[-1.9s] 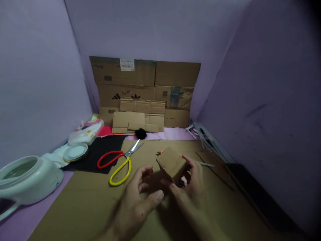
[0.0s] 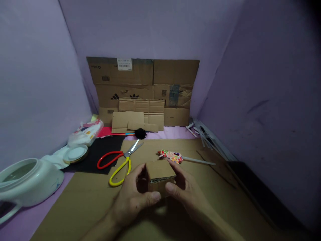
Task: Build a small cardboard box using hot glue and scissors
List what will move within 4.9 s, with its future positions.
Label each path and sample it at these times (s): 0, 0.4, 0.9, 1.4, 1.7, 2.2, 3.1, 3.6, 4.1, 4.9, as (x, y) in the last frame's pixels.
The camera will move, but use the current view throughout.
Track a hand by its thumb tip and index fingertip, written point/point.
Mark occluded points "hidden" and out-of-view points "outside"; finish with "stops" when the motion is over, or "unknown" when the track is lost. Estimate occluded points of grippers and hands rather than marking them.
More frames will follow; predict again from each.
small cardboard box: (160, 177) (155, 174) (142, 164) (138, 162) (135, 163) (138, 163) (139, 160) (139, 160) (139, 159) (141, 164)
floral-patterned hot glue gun: (172, 157) (172, 157) (170, 159) (173, 158) (169, 169) (169, 171) (171, 172) (171, 171) (173, 166) (178, 162)
left hand: (163, 194)/(161, 167) (159, 180)/(155, 161) (145, 165)/(141, 153) (142, 164)/(137, 152) (141, 166)/(131, 151) (143, 167)/(131, 151) (143, 168)/(131, 152) (143, 168)/(131, 151) (142, 167)/(131, 151) (140, 166)/(139, 151)
right hand: (163, 184)/(161, 159) (168, 170)/(167, 157) (173, 167)/(173, 165) (174, 174)/(168, 169) (170, 186)/(163, 175) (169, 188)/(164, 178) (170, 187)/(166, 185) (170, 185)/(171, 189) (172, 181)/(171, 182) (175, 179)/(176, 184)

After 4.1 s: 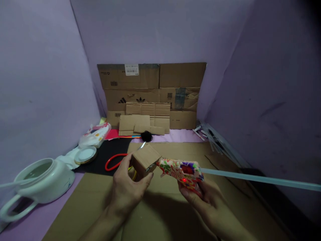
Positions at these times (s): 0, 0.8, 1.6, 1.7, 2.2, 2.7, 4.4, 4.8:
small cardboard box: (145, 162) (148, 167) (154, 177) (154, 177) (146, 176) stops
floral-patterned hot glue gun: (182, 171) (186, 167) (186, 163) (185, 163) (193, 167) (185, 176) stops
left hand: (149, 170)/(138, 154) (147, 170)/(146, 154) (155, 172)/(158, 161) (156, 174)/(158, 161) (153, 174)/(146, 158) (154, 171)/(147, 161) stops
right hand: (180, 186)/(179, 187) (183, 184)/(184, 189) (184, 180)/(176, 182) (184, 180)/(175, 183) (189, 186)/(183, 184) (182, 191)/(180, 186) (181, 194)/(177, 183) (180, 193)/(179, 183)

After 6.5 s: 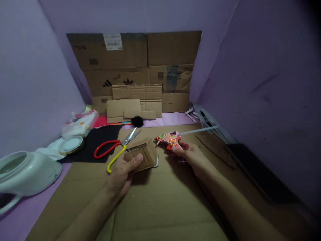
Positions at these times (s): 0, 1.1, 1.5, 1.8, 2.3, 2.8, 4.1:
small cardboard box: (142, 157) (153, 158) (154, 160) (154, 159) (157, 159) (156, 162) (155, 159)
left hand: (145, 153)/(143, 139) (154, 172)/(145, 144) (151, 173)/(146, 145) (153, 170)/(146, 147) (151, 172)/(149, 148) (151, 169)/(153, 155) (150, 166)/(150, 153)
right hand: (170, 148)/(169, 146) (161, 166)/(156, 153) (156, 171)/(154, 152) (155, 170)/(154, 152) (155, 170)/(158, 156) (155, 169)/(157, 151) (167, 165)/(162, 154)

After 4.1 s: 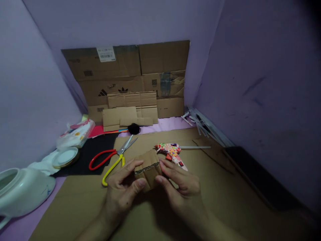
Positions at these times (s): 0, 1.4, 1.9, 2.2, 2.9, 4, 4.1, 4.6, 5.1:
small cardboard box: (148, 170) (150, 169) (150, 169) (150, 171) (148, 186) (150, 211) (150, 209) (148, 187) (147, 185)
left hand: (144, 178)/(144, 163) (146, 178)/(147, 165) (147, 179)/(147, 168) (146, 183)/(147, 172) (134, 202)/(137, 177) (135, 220)/(147, 189) (137, 218)/(147, 188) (144, 203)/(144, 180) (144, 202)/(142, 178)
right hand: (161, 175)/(155, 164) (162, 172)/(156, 166) (161, 172)/(154, 171) (161, 179)/(153, 180) (152, 192)/(162, 173) (162, 229)/(154, 189) (161, 223)/(155, 189) (161, 194)/(153, 173) (164, 188)/(155, 175)

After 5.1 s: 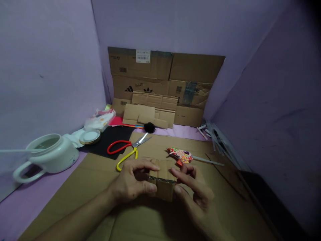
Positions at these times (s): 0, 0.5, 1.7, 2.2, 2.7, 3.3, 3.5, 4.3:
left hand: (159, 192)/(160, 171) (159, 195)/(161, 173) (152, 188)/(154, 174) (155, 188)/(156, 174) (153, 196)/(154, 183) stops
right hand: (177, 186)/(172, 172) (171, 192)/(170, 176) (174, 189)/(169, 175) (168, 185)/(166, 176) (167, 193)/(165, 185) (165, 194)/(164, 187) stops

